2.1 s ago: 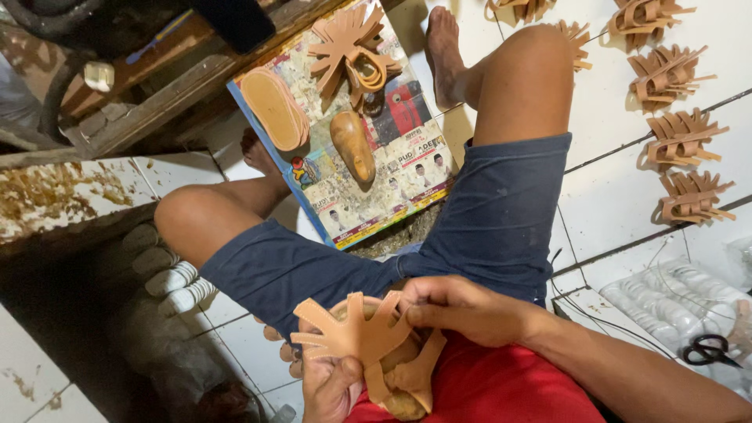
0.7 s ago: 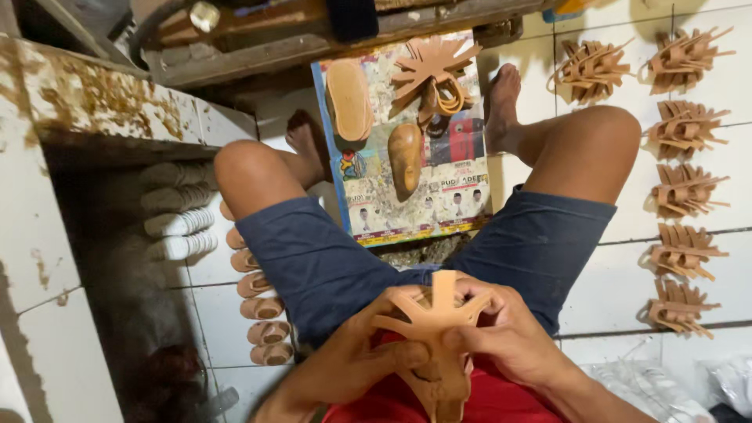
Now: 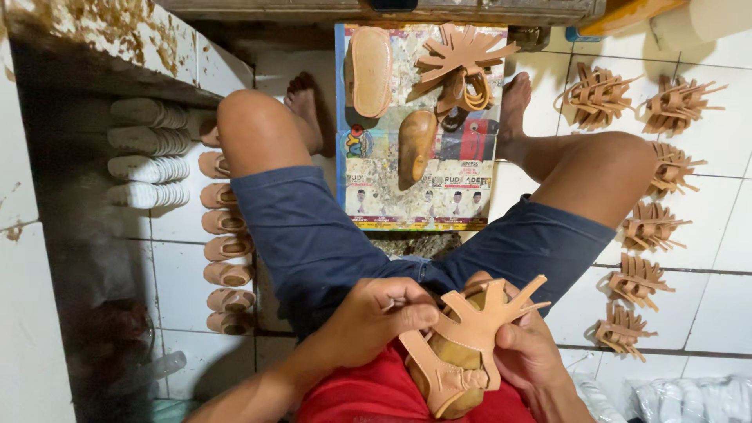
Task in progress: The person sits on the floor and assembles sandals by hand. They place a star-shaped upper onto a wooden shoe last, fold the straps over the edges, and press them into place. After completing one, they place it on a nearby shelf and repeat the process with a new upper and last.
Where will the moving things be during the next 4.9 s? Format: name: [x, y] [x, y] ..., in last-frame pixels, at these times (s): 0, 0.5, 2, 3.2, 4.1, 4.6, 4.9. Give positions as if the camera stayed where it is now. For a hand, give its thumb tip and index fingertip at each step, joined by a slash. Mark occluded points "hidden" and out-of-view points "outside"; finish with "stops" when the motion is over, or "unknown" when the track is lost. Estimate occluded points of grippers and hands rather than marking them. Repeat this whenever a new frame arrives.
wooden shoe last with tan sandal upper: [464, 347] [417, 299] [447, 308] [439, 372] [414, 316] [418, 321] [418, 323]
left hand: [429, 315]/[430, 317] [386, 273]/[403, 269] [416, 276]/[418, 277] [417, 385]/[452, 365] [405, 297]/[399, 266] [414, 309]/[410, 275] [416, 317]/[402, 269]
right hand: [505, 333]/[471, 287] [447, 272]/[427, 236] [479, 283]/[456, 248] [518, 403]/[483, 400] [429, 299]/[418, 240] [427, 251]/[433, 256] [421, 261]/[432, 267]

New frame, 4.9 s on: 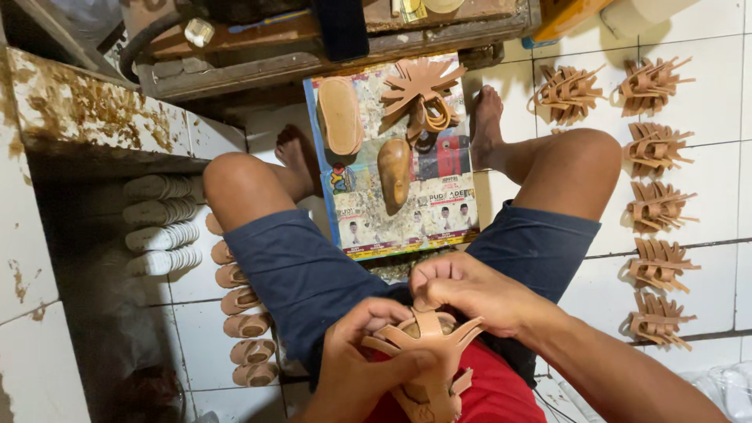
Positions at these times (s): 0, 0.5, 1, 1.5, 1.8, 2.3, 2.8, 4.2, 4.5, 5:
wooden shoe last with tan sandal upper: [428, 368] [435, 372] [426, 366] [429, 373] [428, 372] [424, 370] [427, 379] [421, 367] [406, 372] [411, 383]
left hand: [423, 363]/[403, 315] [428, 374]/[418, 323] [428, 355]/[417, 317] [426, 364]/[419, 328] [424, 365]/[404, 310] [423, 370]/[414, 326] [423, 379]/[417, 335] [408, 355]/[405, 313] [378, 351]/[378, 316] [384, 374]/[388, 331]
right hand: [422, 302]/[434, 307] [417, 302]/[418, 310] [442, 314]/[457, 307] [430, 305]/[445, 308] [429, 306]/[445, 308] [442, 316]/[440, 291] [452, 339]/[437, 317] [486, 315]/[430, 290] [428, 321]/[420, 317] [431, 328]/[430, 338]

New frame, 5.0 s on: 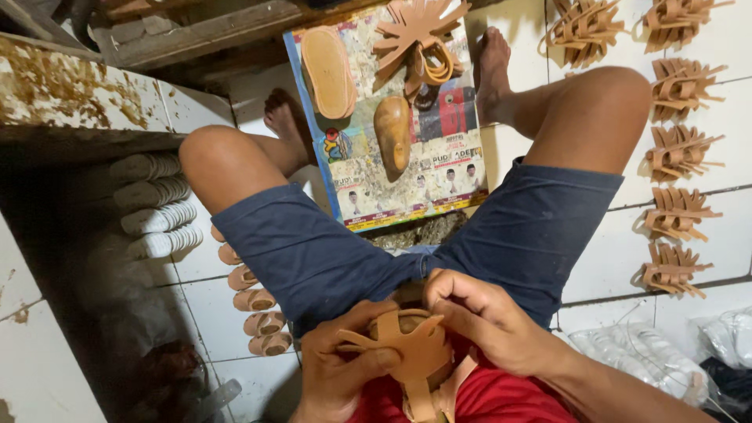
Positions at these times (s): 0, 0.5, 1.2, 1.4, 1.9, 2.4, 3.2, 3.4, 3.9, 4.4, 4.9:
wooden shoe last with tan sandal upper: [421, 367] [429, 388] [433, 352] [434, 358] [453, 393] [456, 351] [465, 369] [447, 361] [435, 375] [439, 396] [421, 331]
left hand: [392, 359]/[393, 313] [406, 401]/[409, 343] [417, 335]/[418, 298] [419, 346]/[417, 299] [452, 408]/[455, 359] [447, 344]/[427, 312] [448, 329]/[490, 248] [419, 318]/[434, 300] [406, 329]/[413, 335] [428, 376]/[475, 302] [425, 331]/[424, 286]
right hand: [439, 307]/[439, 318] [451, 369]/[347, 297] [454, 284]/[454, 289] [447, 290]/[448, 302] [483, 364]/[394, 277] [477, 338]/[463, 281] [500, 362]/[476, 297] [476, 352]/[473, 234] [462, 377]/[460, 229] [464, 417]/[469, 272] [430, 323]/[441, 212]

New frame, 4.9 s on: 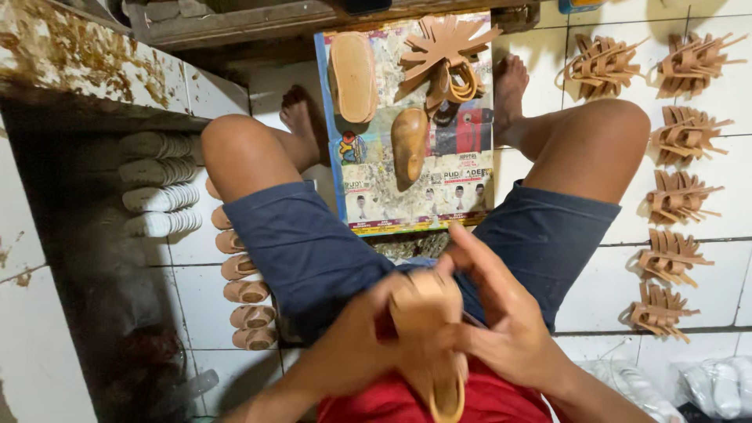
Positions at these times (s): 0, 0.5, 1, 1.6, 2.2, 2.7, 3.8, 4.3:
wooden shoe last with tan sandal upper: [431, 341] [420, 219] [427, 239] [422, 229] [416, 227] [470, 152] [291, 183] [302, 183]
left hand: [436, 341]/[437, 298] [403, 212]/[414, 190] [432, 281]/[417, 209] [395, 235]/[406, 196] [394, 230]/[405, 192] [458, 202]/[442, 192] [289, 188]/[279, 177] [294, 184]/[286, 176]
right hand: [440, 334]/[464, 228] [447, 267]/[475, 225] [452, 285]/[480, 245] [447, 274]/[466, 228] [452, 269]/[467, 230] [509, 192]/[493, 175] [289, 176]/[298, 165] [298, 166]/[297, 151]

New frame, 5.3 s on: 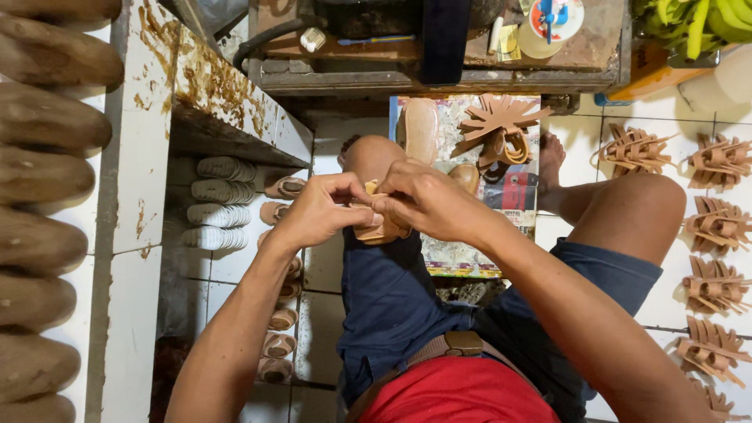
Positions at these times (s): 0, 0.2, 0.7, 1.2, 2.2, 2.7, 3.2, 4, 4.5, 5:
wooden shoe last with tan sandal upper: [380, 216] [378, 217] [387, 228] [398, 240] [437, 222] [441, 215] [445, 218] [431, 235] [422, 215] [395, 221]
left hand: [373, 217]/[366, 208] [378, 221]/[368, 212] [384, 253]/[365, 223] [387, 270]/[369, 259] [398, 251]/[396, 255] [405, 248]/[449, 240] [405, 248]/[448, 241] [406, 254]/[443, 246] [396, 255]/[374, 246] [387, 246]/[370, 238]
right hand: [380, 208]/[386, 198] [380, 210]/[387, 199] [387, 244]/[396, 173] [393, 258]/[392, 213] [439, 211]/[424, 179] [421, 180]/[412, 194] [427, 177]/[415, 190] [423, 204]/[447, 192] [448, 236]/[442, 173] [397, 220]/[388, 198]

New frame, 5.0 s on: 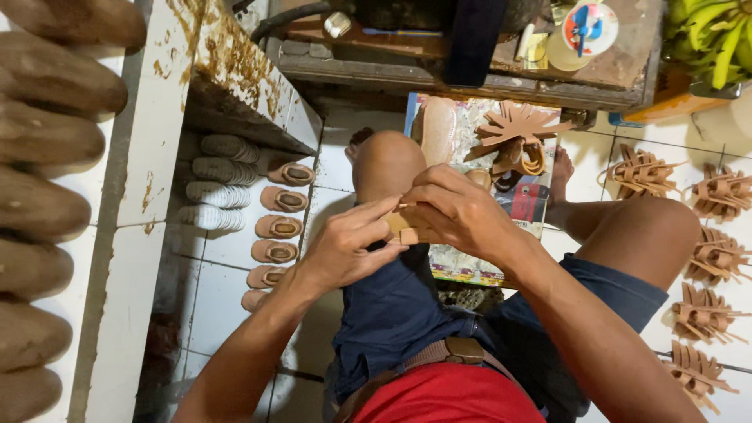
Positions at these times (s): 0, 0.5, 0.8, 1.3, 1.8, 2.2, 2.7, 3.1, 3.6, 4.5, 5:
wooden shoe last with tan sandal upper: [411, 223] [413, 231] [413, 234] [435, 210] [465, 207] [473, 219] [443, 194] [442, 197] [454, 210] [433, 199] [393, 206]
left hand: [399, 247]/[383, 238] [398, 252]/[379, 245] [401, 255]/[383, 248] [413, 249]/[392, 233] [447, 242]/[443, 184] [468, 249]/[456, 194] [416, 169]/[461, 166] [411, 175]/[455, 175] [430, 192]/[447, 175] [424, 213]/[426, 164] [394, 189]/[397, 177]
right hand: [413, 223]/[407, 199] [429, 239]/[410, 220] [432, 239]/[410, 221] [475, 192]/[482, 153] [486, 237]/[479, 190] [476, 245]/[496, 200] [532, 241]/[532, 202] [499, 250]/[499, 225] [481, 258]/[516, 214] [456, 189]/[446, 154] [414, 198]/[402, 166]

